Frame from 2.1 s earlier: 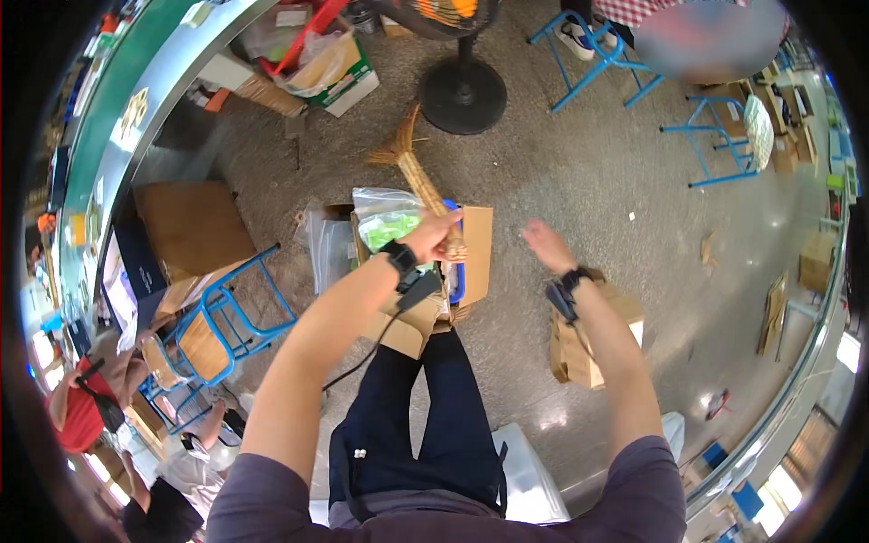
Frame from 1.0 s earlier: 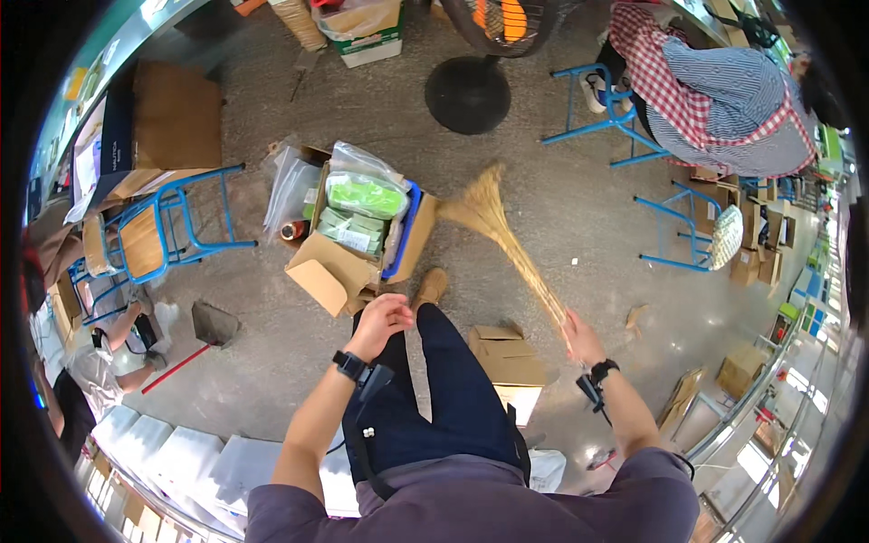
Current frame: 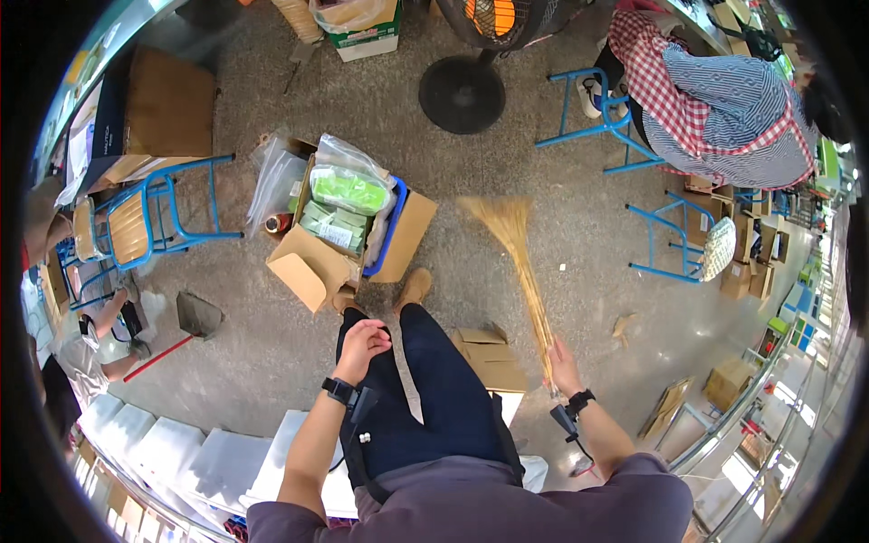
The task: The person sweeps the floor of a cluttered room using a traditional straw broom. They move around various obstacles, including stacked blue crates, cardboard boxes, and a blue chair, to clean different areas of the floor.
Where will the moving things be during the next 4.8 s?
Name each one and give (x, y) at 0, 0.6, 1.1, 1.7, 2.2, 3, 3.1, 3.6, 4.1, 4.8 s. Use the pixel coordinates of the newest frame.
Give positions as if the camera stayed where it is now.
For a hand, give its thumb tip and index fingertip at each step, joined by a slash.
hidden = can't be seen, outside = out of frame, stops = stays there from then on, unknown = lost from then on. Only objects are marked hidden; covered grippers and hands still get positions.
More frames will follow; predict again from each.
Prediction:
straw broom: (525, 278) (504, 305) (440, 174) (430, 184) (505, 274) (503, 263) (504, 257) (499, 236) (480, 244) (464, 255)
large open cardboard box filled with bags and supplies: (337, 220) (337, 220) (337, 220) (337, 220) (329, 212) (357, 122) (352, 111) (355, 91) (366, 87) (366, 87)
left hand: (373, 328)/(381, 326) (367, 348)/(373, 346) (343, 364)/(349, 359) (292, 330)/(296, 327) (313, 250)/(317, 257) (339, 175)/(345, 172) (334, 168)/(340, 166) (350, 131)/(358, 131) (353, 130)/(360, 132) (257, 284)/(261, 285)
right hand: (550, 341)/(553, 327) (521, 361)/(524, 352) (489, 237)/(484, 220) (483, 226)/(483, 215) (526, 344)/(534, 335) (502, 336)/(512, 327) (501, 329)/(511, 322) (487, 307)/(497, 300) (468, 324)/(482, 315) (448, 301)/(454, 296)

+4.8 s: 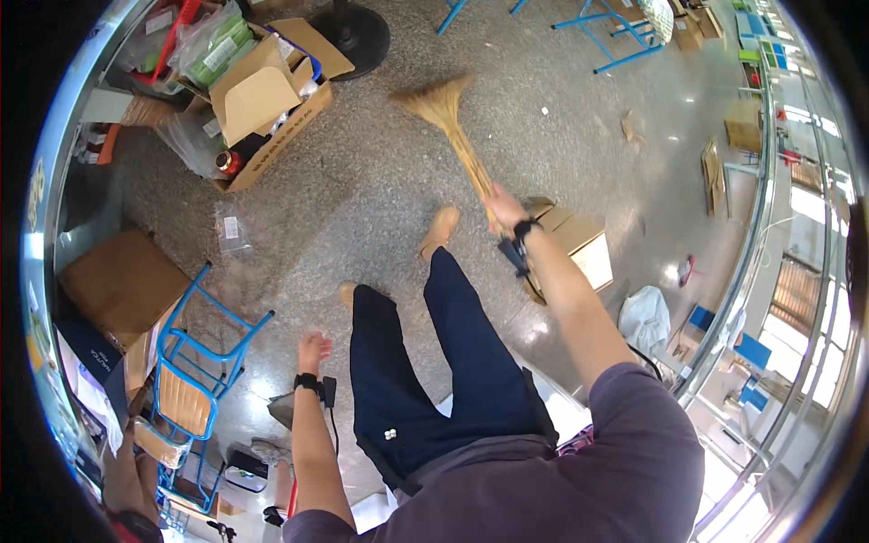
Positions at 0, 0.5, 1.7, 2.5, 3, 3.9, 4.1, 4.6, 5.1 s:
straw broom: (464, 152) (570, 150) (483, 315) (568, 66) (491, 288) (658, 151) (672, 144) (629, 113) (494, 210)
small white paper scrap: (545, 110) (545, 110) (350, 336) (316, 362) (302, 372) stops
left hand: (318, 335)/(321, 332) (356, 343)/(357, 341) (424, 398)/(426, 395) (470, 326)/(468, 322) (465, 353)/(464, 349) (500, 258)/(496, 260) (560, 216)/(555, 218) (550, 239)/(546, 238) (461, 342)/(461, 337)
right hand: (485, 199)/(486, 193) (610, 238)/(607, 227) (544, 370)/(537, 345) (576, 87)/(575, 94) (533, 319)/(530, 311) (675, 211)/(672, 203) (678, 180)/(676, 179) (635, 137)/(632, 144) (533, 235)/(526, 231)

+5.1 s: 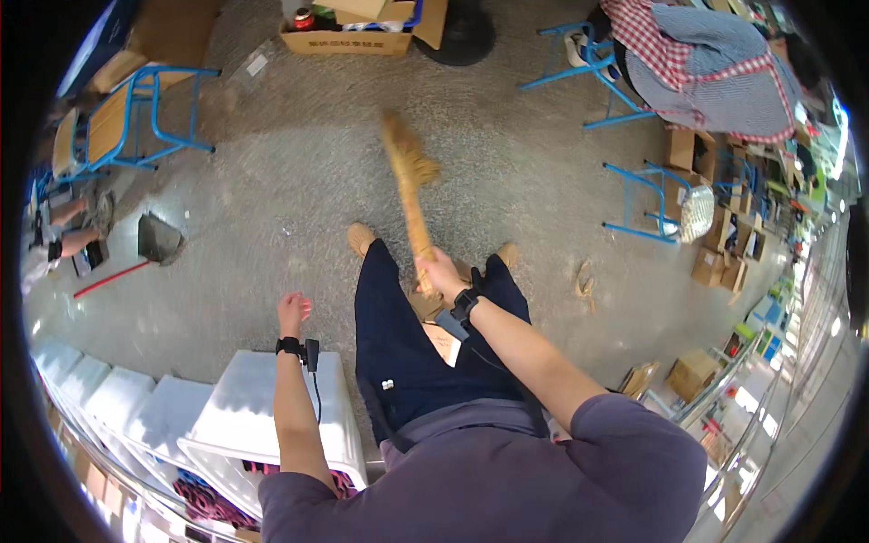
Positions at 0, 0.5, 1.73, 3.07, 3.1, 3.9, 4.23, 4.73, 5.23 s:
straw broom: (413, 210) (562, 276) (505, 251) (214, 56) (217, 45) (219, 36) outside (214, 13) (196, 8)
crumpled strip of brown tape: (585, 285) (585, 285) (373, 194) (311, 250) stops
small clear plastic bag with white label: (255, 64) (255, 64) (255, 64) (255, 64) (255, 64) (211, 144) (214, 202) stops
small square tan tag with hole: hidden hidden hidden hidden hidden (174, 112) (288, 151) stops
left hand: (298, 294)/(302, 292) (333, 284)/(334, 286) (434, 285)/(434, 283) (280, 316)/(284, 312) (275, 309)/(279, 305) (241, 229)/(245, 225) (259, 241)/(264, 237) (252, 233)/(257, 229) (264, 254)/(269, 249)
right hand: (423, 256)/(423, 252) (564, 338)/(561, 332) (526, 342)/(525, 326) (244, 89)/(255, 76) (241, 68)/(250, 61) (243, 37)/(258, 28) outside outside outside

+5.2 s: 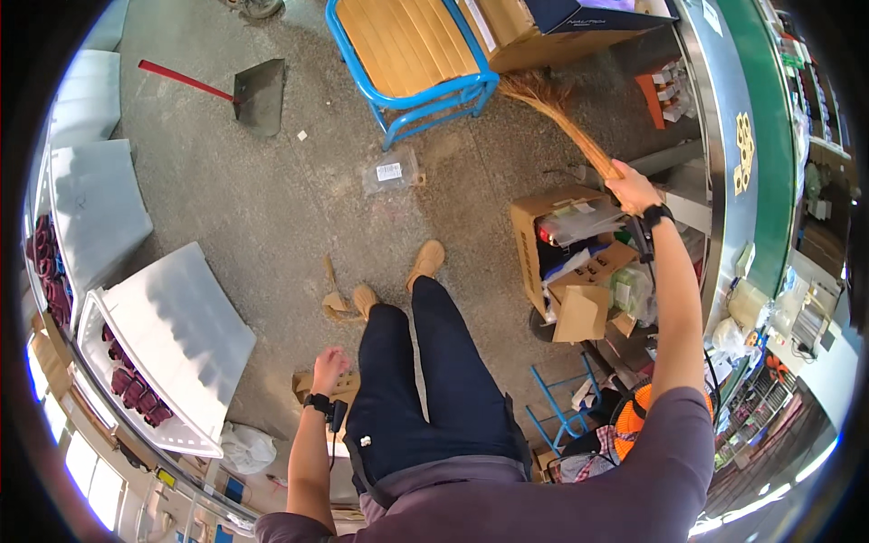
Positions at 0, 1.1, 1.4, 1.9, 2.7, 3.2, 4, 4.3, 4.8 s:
straw broom: (577, 136) (456, 324) (483, 331) (465, 383) (474, 349) (332, 327) (378, 282) (293, 307) (281, 287)
small clear plastic bag with white label: (388, 171) (388, 171) (388, 171) (388, 171) (388, 171) (388, 171) (388, 171) (221, 188) (189, 171)
small square tan tag with hole: (420, 178) (420, 178) (420, 178) (420, 178) (420, 178) (420, 178) (420, 178) (297, 217) (280, 222)
left hand: (339, 354)/(343, 351) (286, 358)/(291, 357) (290, 360)/(295, 359) (288, 364)/(294, 362) (283, 368)/(288, 365) (290, 366)/(296, 363) (310, 349)/(315, 345) (311, 332)/(314, 333) (282, 319)/(287, 318)
right hand: (609, 183)/(612, 161) (464, 388)/(479, 370) (475, 373)/(483, 363) (457, 430)/(458, 422) (465, 387)/(468, 380) (333, 382)/(344, 366) (370, 334)/(386, 315) (307, 370)/(318, 352) (415, 142)/(417, 145)

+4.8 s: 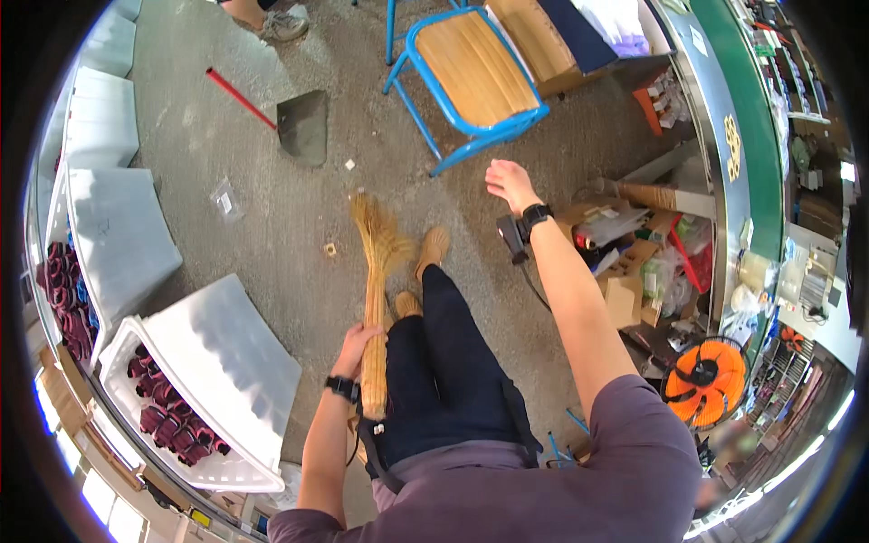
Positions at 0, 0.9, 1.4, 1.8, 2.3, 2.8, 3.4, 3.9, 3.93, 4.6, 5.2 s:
straw broom: (375, 299) (332, 250) (374, 269) (406, 262) (449, 249) (597, 199) (624, 137) (579, 191) (590, 193) (530, 205) (641, 98)
blue metal stool with wooden seat: (468, 81) (525, 201) (538, 370) (547, 372) (571, 345) stops
left hand: (379, 328)/(380, 329) (323, 278)/(324, 283) (347, 299)/(344, 295) (367, 296)/(366, 282) (434, 288)/(428, 286) (479, 244)/(477, 251) (489, 219)/(489, 223) (468, 227)/(469, 230) (464, 229)/(465, 232) (401, 262)/(402, 266) (472, 238)/(473, 240)
right hand: (492, 164)/(490, 167) (541, 269)/(540, 248) (537, 399)/(537, 395) (544, 375)/(551, 363) (495, 313)/(476, 313) (567, 258)/(568, 257) (615, 159)/(611, 170) (612, 260)/(614, 242) (615, 261)/(619, 241) (555, 261)/(554, 251) (643, 107)/(640, 118)

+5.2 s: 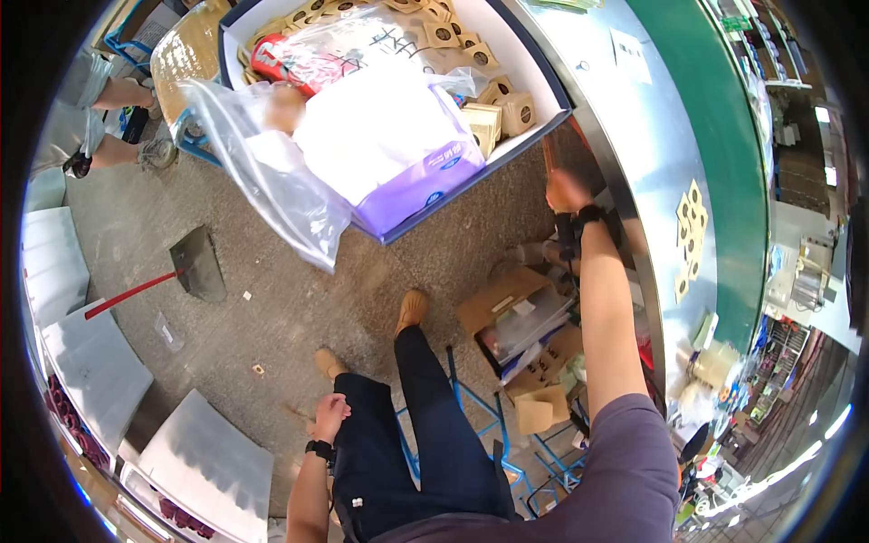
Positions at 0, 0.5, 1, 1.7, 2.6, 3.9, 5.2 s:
straw broom: (550, 156) (484, 299) (437, 340) (291, 406) (269, 287) (323, 420) (339, 412)
left hand: (341, 401)/(344, 399) (339, 416)/(343, 412) (307, 451)/(311, 448) (301, 466)/(303, 461) (296, 469)/(298, 465) (293, 457)/(286, 462) (320, 436)/(321, 433)
right hand: (552, 170)/(550, 186) (499, 348)/(504, 332) (453, 367)/(454, 371) (315, 458)/(324, 438) (279, 306)/(290, 312) (347, 478)/(361, 450) (336, 453)/(344, 441)

